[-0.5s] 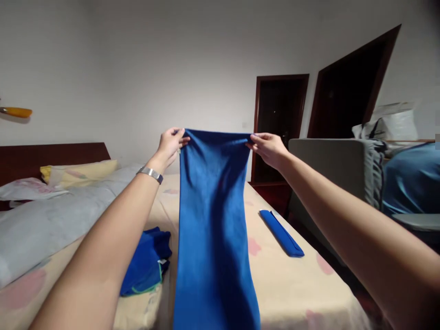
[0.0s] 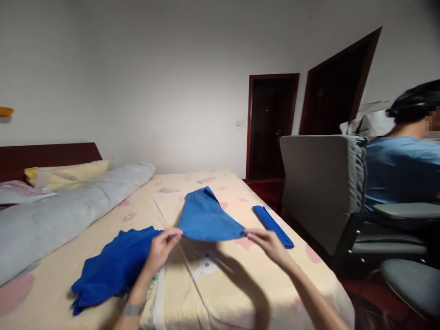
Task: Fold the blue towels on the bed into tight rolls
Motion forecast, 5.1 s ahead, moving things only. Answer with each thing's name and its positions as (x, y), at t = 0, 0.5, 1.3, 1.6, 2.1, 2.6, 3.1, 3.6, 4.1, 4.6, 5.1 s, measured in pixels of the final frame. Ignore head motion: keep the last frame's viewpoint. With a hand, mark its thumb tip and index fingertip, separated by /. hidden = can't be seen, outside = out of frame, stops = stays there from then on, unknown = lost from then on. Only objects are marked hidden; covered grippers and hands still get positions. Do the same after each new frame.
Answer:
blue microfiber towel: (208, 218) (209, 246) (210, 243) (211, 246) (210, 245) (210, 245) (209, 239) (209, 239) (210, 239) (209, 238) (209, 242)
left hand: (180, 232)/(182, 232) (182, 297)/(183, 297) (183, 282)/(181, 290) (183, 289)/(181, 290) (178, 284)/(180, 289) (188, 305)/(192, 291) (180, 283)/(184, 282) (183, 274)/(182, 268) (184, 273)/(182, 267) (180, 272)/(182, 268) (180, 278)/(182, 276)
right hand: (248, 232)/(243, 231) (247, 285)/(249, 292) (245, 273)/(250, 278) (243, 273)/(249, 282) (244, 272)/(248, 275) (241, 292)/(234, 281) (243, 271)/(237, 272) (240, 263)/(240, 262) (242, 265)/(240, 261) (242, 261)/(242, 261) (245, 270)/(244, 272)

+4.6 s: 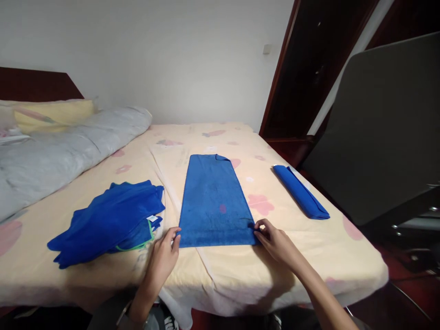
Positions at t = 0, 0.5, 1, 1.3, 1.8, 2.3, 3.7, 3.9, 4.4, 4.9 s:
left hand: (177, 235)/(181, 230) (178, 241)/(180, 238) (196, 249)/(205, 238) (201, 257)/(210, 238) (189, 255)/(199, 238) (178, 252)/(192, 242) (181, 221)/(173, 229) (182, 220)/(172, 228) (181, 231)/(172, 236) (184, 239)/(176, 242)
right hand: (257, 231)/(256, 230) (258, 239)/(257, 240) (237, 241)/(231, 229) (222, 266)/(216, 240) (247, 256)/(239, 235) (263, 249)/(247, 236) (253, 219)/(251, 220) (252, 218)/(252, 219) (259, 227)/(259, 228) (263, 237)/(262, 235)

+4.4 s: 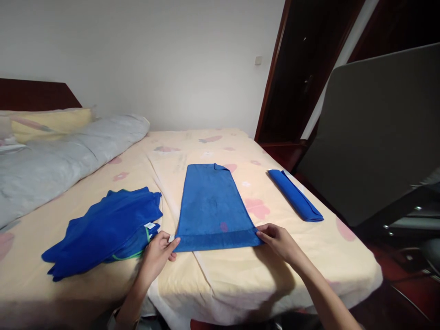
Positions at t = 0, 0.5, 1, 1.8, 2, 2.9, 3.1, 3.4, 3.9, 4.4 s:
left hand: (180, 238)/(170, 243) (182, 246)/(174, 249) (203, 256)/(212, 243) (186, 261)/(204, 246) (190, 261)/(204, 247) (183, 227)/(184, 220) (183, 229)/(182, 222) (180, 228)/(180, 224) (182, 245)/(182, 243) (192, 251)/(202, 240)
right hand: (256, 231)/(256, 232) (260, 242)/(259, 239) (249, 237)/(242, 229) (254, 255)/(240, 238) (252, 255)/(239, 239) (252, 221)/(246, 218) (250, 223)/(248, 216) (253, 223)/(249, 218) (258, 240)/(253, 233) (246, 236)/(239, 231)

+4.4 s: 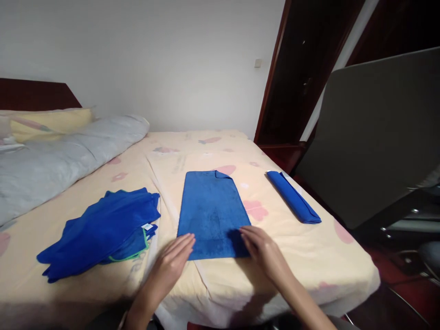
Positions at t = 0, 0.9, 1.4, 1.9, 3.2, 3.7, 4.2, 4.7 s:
blue microfiber towel: (212, 215) (214, 215) (213, 215) (213, 215) (213, 205) (213, 206) (215, 218) (216, 217)
left hand: (190, 252)/(199, 242) (179, 262)/(195, 249) (179, 260)/(195, 250) (175, 256)/(190, 246) (183, 225)/(178, 224) (182, 225)/(177, 224) (181, 243)/(178, 241) (199, 251)/(207, 238)
right hand: (243, 238)/(236, 233) (251, 255)/(237, 241) (252, 255)/(238, 241) (259, 252)/(243, 239) (249, 219)/(252, 225) (251, 219)/(256, 221) (258, 237)/(260, 231) (228, 251)/(220, 237)

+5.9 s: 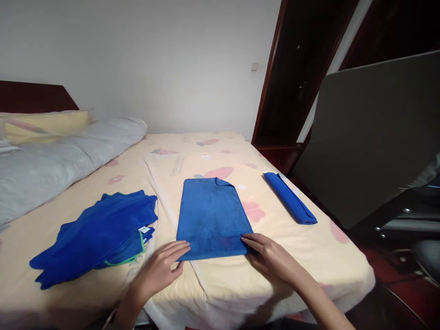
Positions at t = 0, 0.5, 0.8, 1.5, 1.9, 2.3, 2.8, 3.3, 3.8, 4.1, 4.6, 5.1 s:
blue microfiber towel: (213, 220) (212, 209) (212, 209) (212, 209) (213, 211) (216, 222) (215, 223) (216, 219) (215, 221) (215, 220) (213, 216) (213, 211)
left hand: (181, 261)/(193, 249) (181, 226)/(181, 223) (181, 225)/(178, 231) (182, 221)/(177, 227) (183, 225)/(176, 229) (183, 242)/(177, 247) (181, 242)/(177, 246) (209, 257)/(219, 244) (199, 260)/(211, 247) (198, 260)/(209, 247) (187, 245)/(195, 234) (183, 227)/(180, 227)
right hand: (252, 253)/(240, 239) (249, 222)/(245, 219) (250, 220)/(249, 222) (249, 220)/(252, 227) (254, 220)/(254, 228) (261, 235)/(260, 245) (262, 235)/(263, 246) (222, 255)/(213, 241) (246, 250)/(234, 236) (246, 252)/(235, 237) (253, 237)/(241, 225) (252, 217)/(249, 218)

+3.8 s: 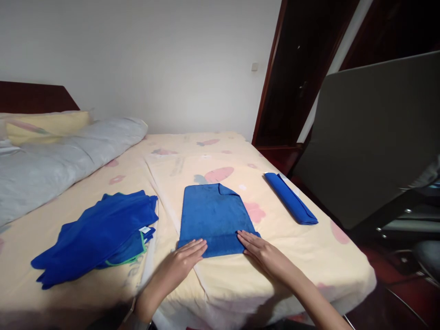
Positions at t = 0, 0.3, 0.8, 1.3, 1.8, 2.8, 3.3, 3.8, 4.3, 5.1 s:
blue microfiber towel: (216, 221) (215, 221) (214, 216) (213, 211) (213, 211) (217, 219) stops
left hand: (200, 260)/(212, 248) (199, 260)/(209, 247) (188, 245)/(195, 234) (184, 228)/(180, 227) (185, 226)/(180, 227) (184, 233)/(178, 231) (183, 240)/(181, 237) (203, 255)/(213, 241) (204, 255)/(215, 243) (198, 256)/(207, 241)
right hand: (246, 250)/(235, 236) (247, 253)/(236, 237) (253, 237)/(241, 226) (253, 218)/(249, 218) (250, 218)/(248, 221) (257, 230)/(260, 226) (256, 235)/(252, 228) (234, 252)/(223, 236) (223, 219)/(218, 213) (246, 260)/(235, 239)

